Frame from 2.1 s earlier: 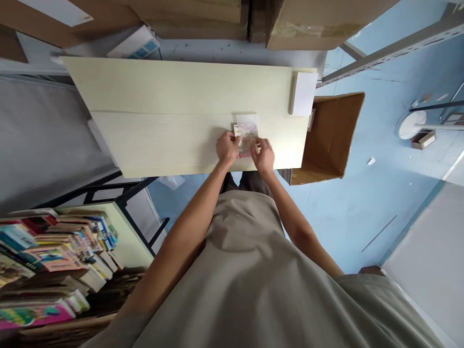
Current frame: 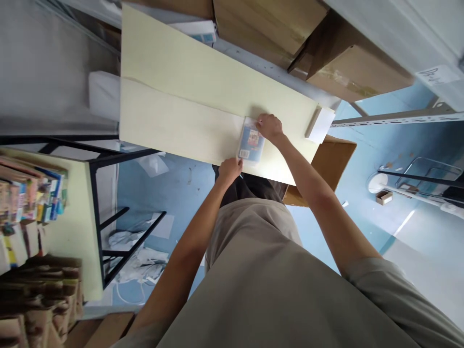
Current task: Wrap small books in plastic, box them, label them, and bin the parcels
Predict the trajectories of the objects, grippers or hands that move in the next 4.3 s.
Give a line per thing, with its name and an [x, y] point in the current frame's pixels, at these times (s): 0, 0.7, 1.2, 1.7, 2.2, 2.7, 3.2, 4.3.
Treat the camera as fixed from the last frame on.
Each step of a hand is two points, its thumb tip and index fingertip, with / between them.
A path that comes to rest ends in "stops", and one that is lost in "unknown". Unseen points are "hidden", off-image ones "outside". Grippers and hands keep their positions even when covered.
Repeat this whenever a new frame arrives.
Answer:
yellow and black utility knife: hidden outside outside outside [309, 78] [254, 153] [246, 142] [243, 144]
right hand: [255, 123]/[257, 122] [262, 141]/[262, 141] [291, 119]/[288, 113] outside [303, 89]/[316, 76] [249, 159]/[254, 153] [241, 150]/[249, 139] [239, 153]/[244, 137]

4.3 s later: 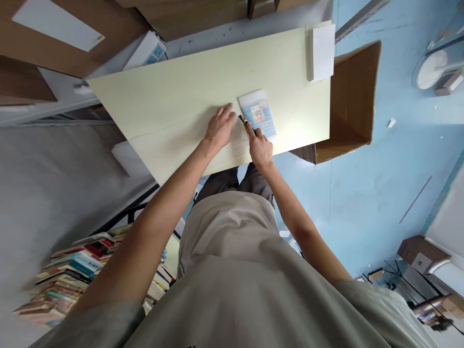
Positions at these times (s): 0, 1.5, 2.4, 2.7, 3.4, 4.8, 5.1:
small colorful book: [259, 117] [259, 117] [259, 119] [258, 121] [316, 71] [93, 178] [133, 152]
translucent plastic wrap sheet: [257, 115] [257, 115] [259, 118] [258, 119] [319, 65] [95, 183] [133, 152]

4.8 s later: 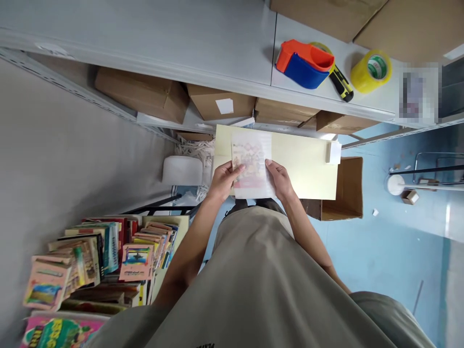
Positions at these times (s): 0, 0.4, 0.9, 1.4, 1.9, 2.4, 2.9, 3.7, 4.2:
small colorful book: [250, 163] [237, 163] [226, 148] stops
translucent plastic wrap sheet: [252, 165] [239, 162] [227, 148] [228, 146] [221, 149] stops
small cardboard box with white label: hidden hidden hidden hidden hidden outside outside [93, 332] [253, 222]
left hand: [245, 167]/[244, 163] [233, 160]/[233, 163] [222, 153]/[220, 151] [217, 152]/[215, 151] [177, 211]/[177, 210] outside outside outside [227, 259]/[223, 253]
right hand: [266, 160]/[262, 171] [245, 157]/[250, 166] [230, 146]/[236, 150] unknown

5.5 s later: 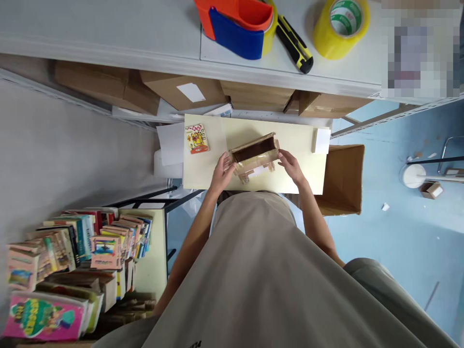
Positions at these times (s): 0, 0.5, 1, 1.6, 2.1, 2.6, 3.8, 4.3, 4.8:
small cardboard box with white label: [254, 158] [258, 162] [259, 166] [258, 164] [258, 165] [257, 167] [250, 167] stops
orange and blue tape dispenser: [237, 24] [237, 24] [237, 24] [237, 24] [237, 24] [237, 24] [235, 54] [257, 161] [259, 168]
left hand: [235, 162]/[227, 150] [241, 167]/[228, 146] [241, 170]/[233, 154] [239, 166]/[241, 157] [237, 168]/[239, 160] [239, 166]/[239, 160] [223, 133]/[228, 141] [247, 184]/[246, 182] [235, 186]/[229, 165]
right hand: [279, 153]/[275, 150] [275, 159]/[277, 151] [278, 159]/[282, 148] [279, 162]/[280, 152] [277, 163]/[275, 155] [277, 164]/[272, 157] [231, 77]/[242, 59] [247, 175]/[252, 172] unknown

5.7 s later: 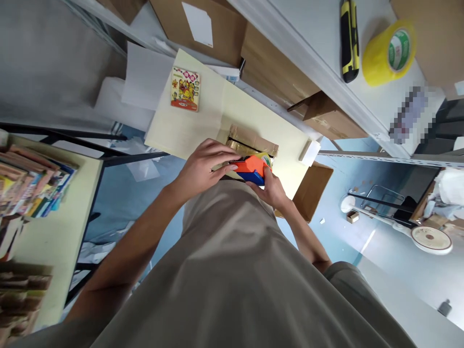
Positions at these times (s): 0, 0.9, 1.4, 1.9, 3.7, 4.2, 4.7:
small cardboard box with white label: [251, 148] [239, 144] [241, 148] hidden [253, 158] stops
orange and blue tape dispenser: [252, 169] [251, 161] [254, 149] [256, 150] [316, 180] [290, 175] [287, 176]
left hand: [240, 167]/[241, 160] [225, 138]/[224, 147] [225, 133]/[220, 139] unknown
right hand: [244, 182]/[255, 171] [238, 163]/[261, 173] [235, 149]/[261, 161] [242, 150]/[260, 160] [307, 182]/[318, 185] [285, 179]/[292, 183] [282, 177]/[284, 178]

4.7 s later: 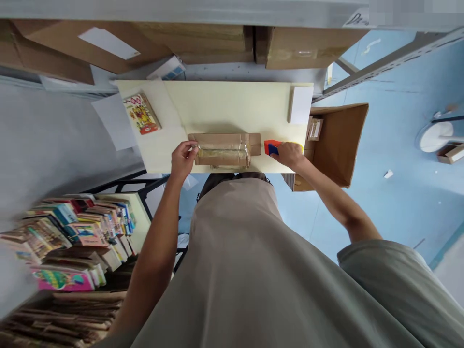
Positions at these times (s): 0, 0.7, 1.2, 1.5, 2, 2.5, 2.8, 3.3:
small cardboard box with white label: [223, 150] [221, 154] [221, 154] [221, 154] [226, 151] [221, 125] [223, 137] [216, 126]
orange and blue tape dispenser: [279, 149] [187, 72] outside outside stops
left hand: [201, 145]/[195, 146] [170, 110]/[180, 89] [63, 5]/outside [183, 137]/[182, 128] [211, 148]/[204, 153] [198, 151]/[196, 138] [200, 155]/[204, 145] [182, 124]/[191, 123]
right hand: [269, 154]/[276, 153] [189, 117]/[195, 77] outside [210, 112]/[220, 79] [238, 145]/[248, 141] [248, 150]/[250, 133] [252, 152]/[251, 145] [245, 127]/[250, 122]

